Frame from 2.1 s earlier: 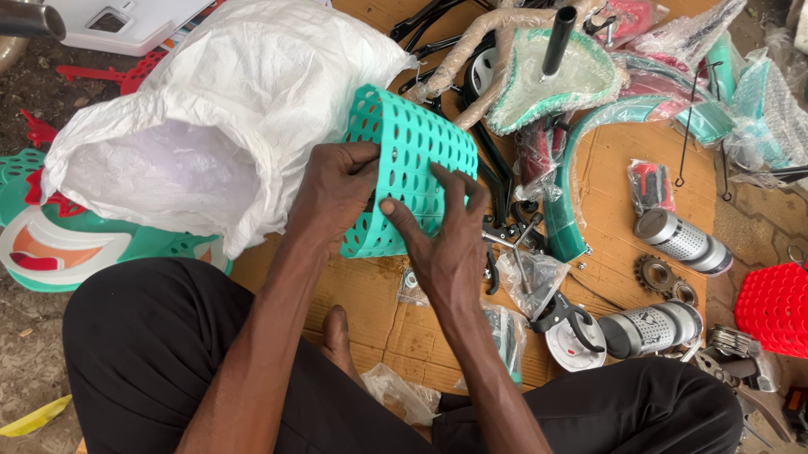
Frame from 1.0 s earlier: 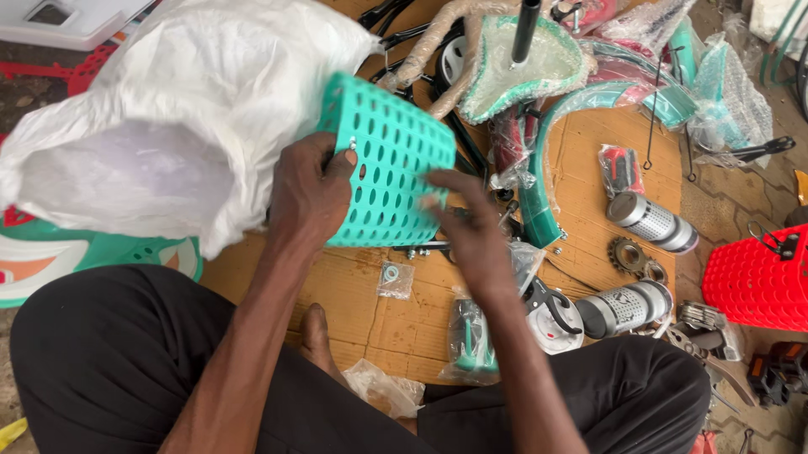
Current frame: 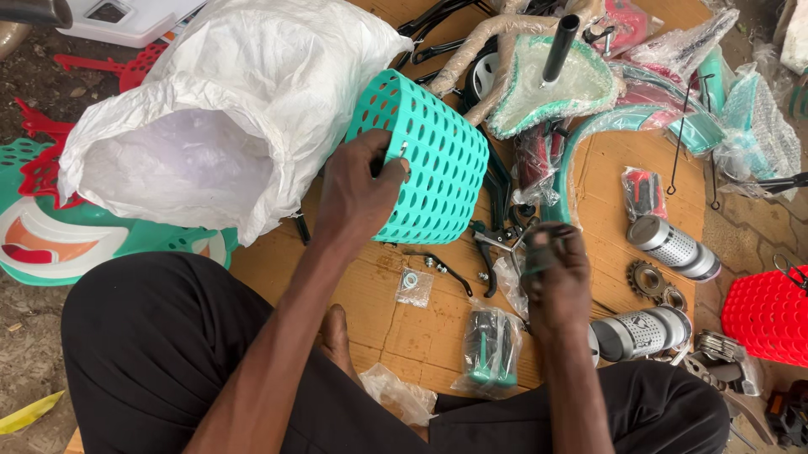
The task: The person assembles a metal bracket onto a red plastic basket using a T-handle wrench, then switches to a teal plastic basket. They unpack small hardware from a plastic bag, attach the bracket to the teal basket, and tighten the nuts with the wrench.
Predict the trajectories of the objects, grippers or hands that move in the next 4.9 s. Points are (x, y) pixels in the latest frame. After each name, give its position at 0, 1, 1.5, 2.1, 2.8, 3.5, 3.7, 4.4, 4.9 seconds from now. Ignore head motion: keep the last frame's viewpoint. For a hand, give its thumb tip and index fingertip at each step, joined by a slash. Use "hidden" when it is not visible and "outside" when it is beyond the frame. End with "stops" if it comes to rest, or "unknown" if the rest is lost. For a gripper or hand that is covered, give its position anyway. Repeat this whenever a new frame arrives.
teal plastic basket: (417, 158) (417, 156) (423, 159) (424, 157) (427, 163) (428, 167) stops
black metal basket bracket: (537, 256) (464, 197) (468, 189) (466, 188) (483, 205) stops
small silver bolt: (404, 148) (457, 169) (466, 174) (464, 170) (477, 179) (487, 182) (487, 184) (485, 185) hidden
left hand: (404, 163)/(409, 157) (440, 174)/(448, 178) (455, 183)/(460, 182) (460, 189)/(456, 185) (468, 195)/(465, 181) (474, 202)/(472, 182) stops
right hand: (539, 239)/(538, 233) (485, 192)/(481, 183) (486, 184)/(478, 179) (484, 189)/(477, 184) (549, 179)/(547, 175) (500, 194)/(498, 183) (494, 190)/(497, 180) (491, 195)/(495, 182) (494, 197)/(499, 186)

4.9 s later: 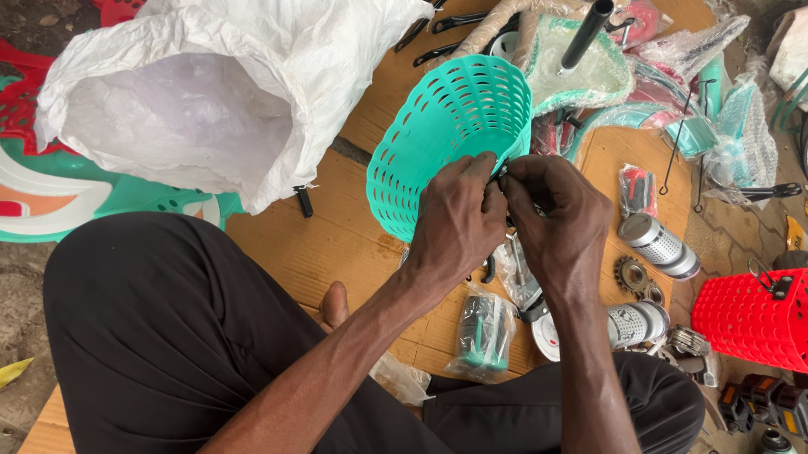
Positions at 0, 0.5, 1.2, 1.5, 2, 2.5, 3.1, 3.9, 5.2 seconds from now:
left hand: (493, 188)/(490, 168) (495, 189)/(491, 177) (492, 184)/(490, 177) (494, 186)/(491, 177) (497, 184)/(494, 173) (498, 186)/(490, 179) (497, 187)/(493, 178) (497, 186)/(491, 179) (504, 194)/(496, 188)

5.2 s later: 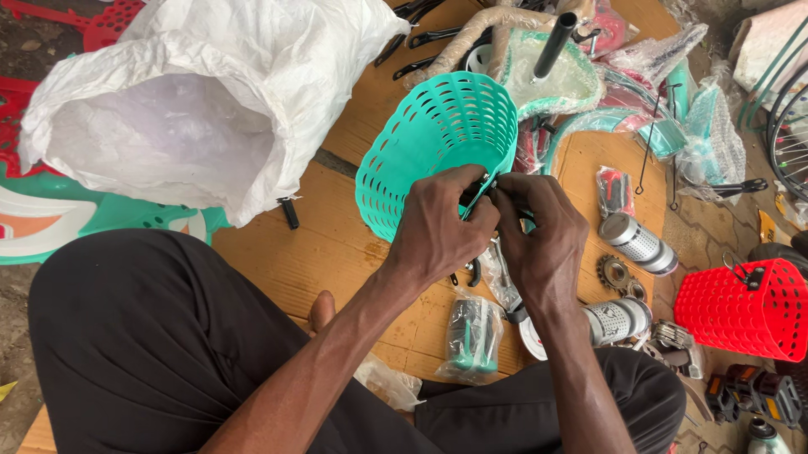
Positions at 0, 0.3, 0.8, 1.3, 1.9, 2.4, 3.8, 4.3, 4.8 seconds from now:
teal plastic basket: (436, 154) (441, 153) (442, 160) (452, 164) (472, 180) (472, 162) (481, 186) (481, 184) (478, 172)
black metal basket bracket: (492, 204) (497, 204) (494, 201) (501, 208) (516, 238) (502, 246) (481, 276) (483, 281) (491, 261)
left hand: (484, 200)/(476, 194) (487, 203)/(481, 187) (485, 208)/(480, 198) (488, 217)/(485, 205) (512, 253)/(510, 214) (474, 233)/(483, 208) (467, 253)/(493, 204) (473, 257)/(492, 214) (466, 244)/(483, 209)
right hand: (497, 196)/(506, 182) (498, 195)/(506, 184) (499, 195)/(504, 187) (509, 209)/(508, 198) (525, 226)/(526, 222) (510, 218)/(511, 189) (513, 259)/(508, 233) (517, 265)/(508, 240) (510, 239)/(505, 215)

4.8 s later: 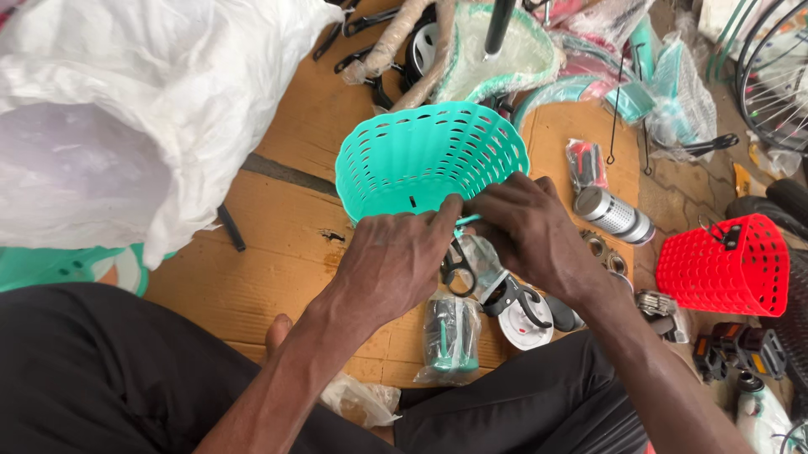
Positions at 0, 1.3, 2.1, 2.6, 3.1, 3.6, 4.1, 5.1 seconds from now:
teal plastic basket: (432, 166) (371, 146) (373, 154) (375, 150) stops
black metal basket bracket: (456, 262) (435, 202) (438, 210) (440, 207) (442, 208) (440, 204) (440, 205) hidden
left hand: (428, 246)/(441, 207) (424, 208)/(413, 193) (428, 211)/(416, 197) (432, 212)/(416, 198) (437, 213)/(419, 201) (432, 208)/(419, 197) stops
right hand: (474, 235)/(465, 211) (436, 193)/(445, 182) (437, 200)/(445, 188) (439, 200)/(448, 187) (447, 190)/(450, 191) (442, 196)/(452, 184) (439, 198)/(452, 185) (440, 191)/(445, 190)

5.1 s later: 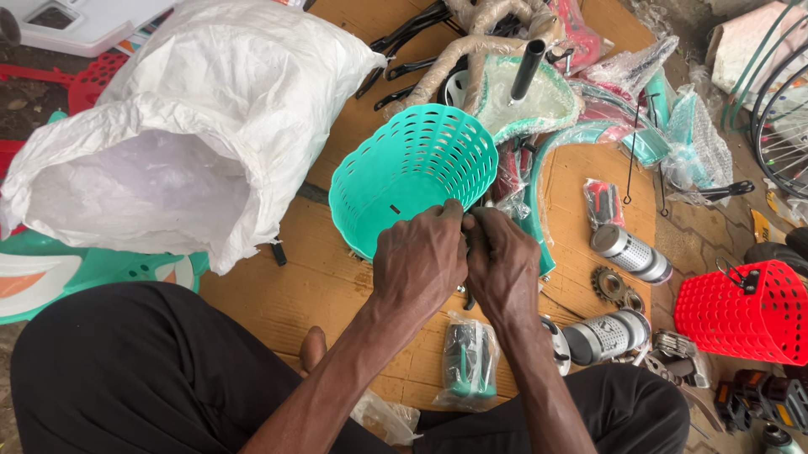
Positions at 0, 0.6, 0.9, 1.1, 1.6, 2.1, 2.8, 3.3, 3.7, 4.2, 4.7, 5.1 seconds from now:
teal plastic basket: (413, 180) (404, 176) (396, 172) (372, 162) (373, 159) (377, 158) (472, 204) stops
black metal basket bracket: hidden hidden hidden (426, 181) (436, 181) (453, 181) hidden hidden hidden hidden hidden hidden
small silver bolt with nut: hidden hidden hidden hidden hidden (492, 247) (497, 235) (466, 212) (458, 212) (457, 218) (483, 221) (482, 236)
left hand: (460, 235)/(450, 224) (450, 227)/(440, 220) (443, 216)/(436, 207) (417, 180)/(409, 154) (412, 152)/(395, 137) (424, 154)/(416, 125) (482, 244)/(491, 228) (466, 205)/(446, 229) (448, 196)/(434, 231) (448, 200)/(438, 228) (468, 210)/(452, 236) (480, 223)/(457, 249)
right hand: (467, 220)/(471, 220) (466, 219)/(467, 208) (459, 204)/(462, 209) (492, 202)/(477, 215) (432, 285)/(437, 279) (497, 255)/(493, 236) (514, 239)/(501, 239) (477, 220)/(472, 216) (469, 214)/(464, 202) (468, 221)/(464, 208) (485, 236)/(488, 218) (489, 245)/(486, 243)

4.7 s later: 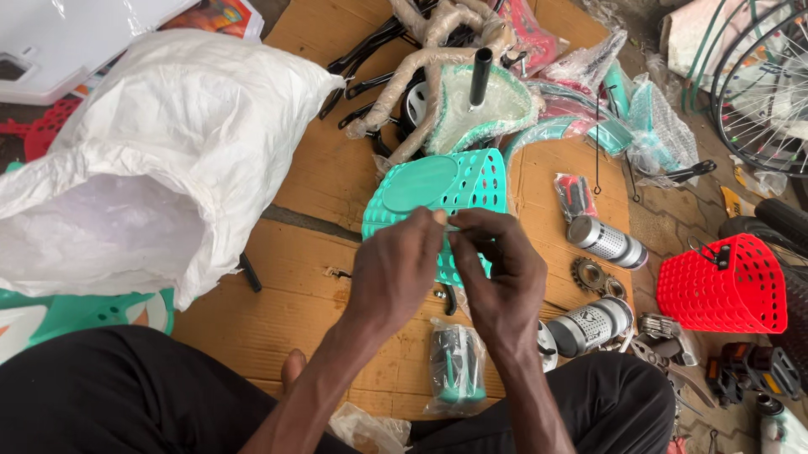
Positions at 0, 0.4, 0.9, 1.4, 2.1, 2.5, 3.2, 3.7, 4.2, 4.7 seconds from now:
teal plastic basket: (436, 211) (436, 211) (436, 211) (389, 211) (364, 207) (369, 208) (367, 207) (368, 208) (363, 207) (369, 207)
black metal basket bracket: hidden hidden hidden (432, 227) (393, 213) (404, 217) (400, 213) (397, 215) (394, 217) (407, 209)
small silver bolt: hidden hidden (484, 239) hidden hidden hidden hidden hidden hidden (391, 213)
small silver bolt with nut: (449, 224) (451, 239) (457, 224) (462, 211) (408, 197) (418, 201) (413, 196) (411, 196) (406, 197) (420, 192)
left hand: (434, 215)/(422, 242) (446, 226)/(429, 255) (462, 264)/(465, 258) (311, 162)/(320, 193) (378, 181)/(361, 207) (388, 183)/(366, 218) (383, 179)/(363, 212) (374, 190)/(358, 213) (377, 199)/(354, 228) (387, 230)/(373, 224)
right hand: (451, 239)/(453, 221) (457, 247)/(456, 246) (513, 263)/(508, 257) (457, 226)/(455, 229) (409, 208)/(413, 205) (417, 214)/(424, 205) (413, 208)/(419, 199) (412, 209)/(417, 200) (407, 210)/(412, 203) (421, 205)/(424, 200)

